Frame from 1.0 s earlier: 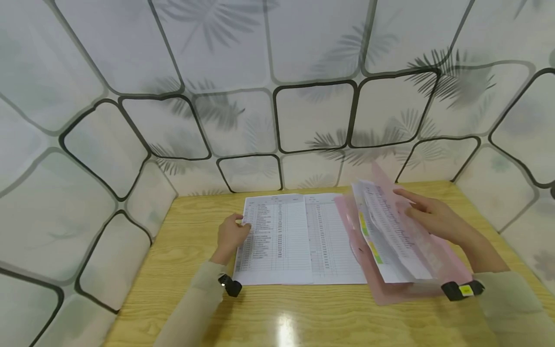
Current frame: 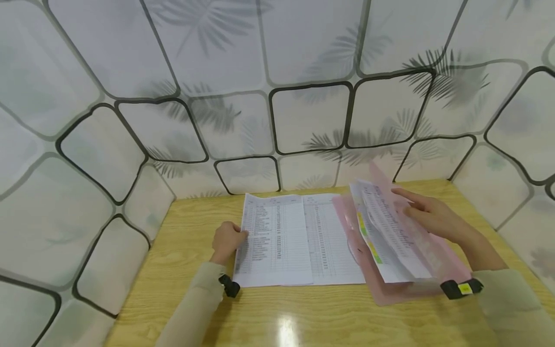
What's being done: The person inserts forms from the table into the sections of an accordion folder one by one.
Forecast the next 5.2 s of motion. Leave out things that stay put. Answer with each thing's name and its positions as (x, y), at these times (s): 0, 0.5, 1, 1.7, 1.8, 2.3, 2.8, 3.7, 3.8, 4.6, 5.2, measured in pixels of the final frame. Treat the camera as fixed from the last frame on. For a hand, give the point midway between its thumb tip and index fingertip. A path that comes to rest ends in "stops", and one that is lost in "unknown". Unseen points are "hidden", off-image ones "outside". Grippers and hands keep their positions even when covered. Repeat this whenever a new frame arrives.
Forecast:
printed paper form: (273, 239) (275, 238) (283, 236) (304, 237) (306, 237) (318, 239) (326, 239) (341, 240) (342, 240) (346, 241) (350, 245)
left hand: (243, 233) (244, 228) (252, 226) (271, 226) (274, 226) (284, 226) (291, 226) (304, 229) (304, 229) (309, 231) (318, 234)

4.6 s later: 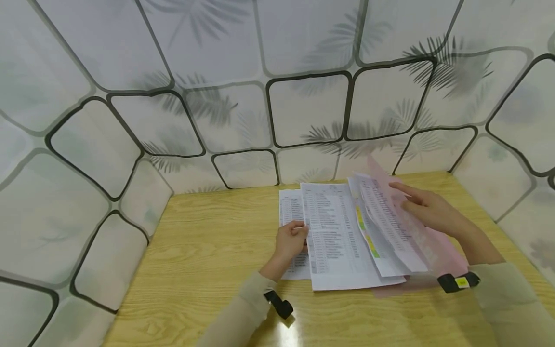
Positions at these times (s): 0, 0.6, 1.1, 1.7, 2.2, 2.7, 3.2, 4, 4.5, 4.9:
printed paper form: (345, 235) (349, 239) (351, 238) (352, 238) (352, 239) (352, 239) (353, 240) (355, 241) (358, 239) (359, 238)
left hand: (308, 225) (317, 228) (320, 227) (326, 226) (331, 225) (334, 227) (338, 228) (345, 229) (351, 230) (357, 230)

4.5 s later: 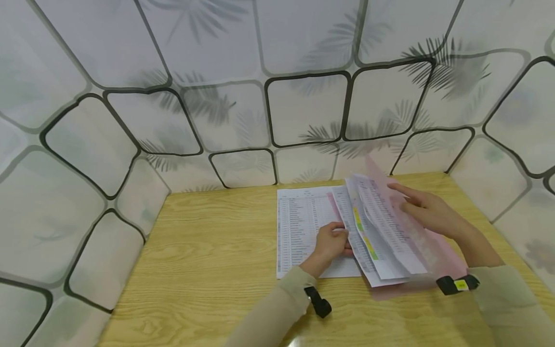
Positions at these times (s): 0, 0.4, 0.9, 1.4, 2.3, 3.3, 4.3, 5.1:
left hand: (349, 230) (354, 230) (357, 231) (360, 231) (360, 233) (307, 220) (279, 231) (281, 225)

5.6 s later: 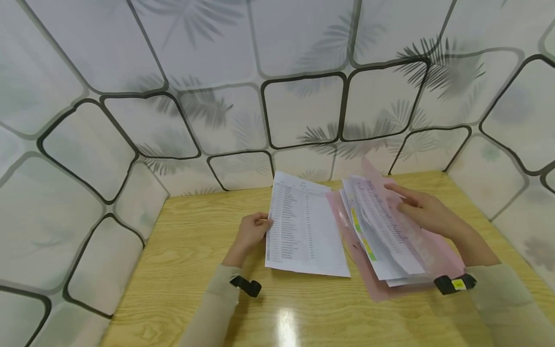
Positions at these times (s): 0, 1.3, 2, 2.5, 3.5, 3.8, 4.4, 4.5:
printed paper form: (305, 227) (307, 215) (326, 211) (342, 212) (354, 216) (357, 215) (363, 224) (364, 223)
left hand: (272, 219) (272, 214) (289, 209) (303, 206) (313, 209) (317, 207) (327, 217) (327, 216)

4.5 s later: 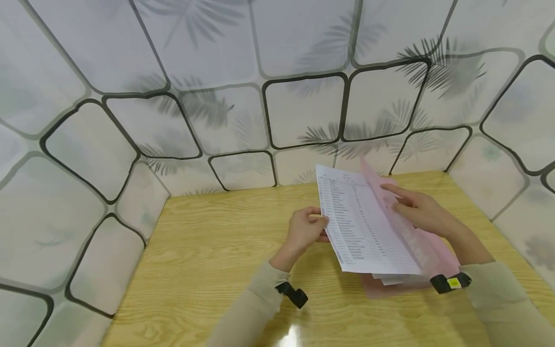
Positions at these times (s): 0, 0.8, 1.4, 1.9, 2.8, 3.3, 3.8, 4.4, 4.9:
printed paper form: (365, 223) (370, 224) (372, 226) (377, 227) (380, 226) stops
left hand: (328, 216) (336, 215) (342, 220) (349, 221) (356, 221) stops

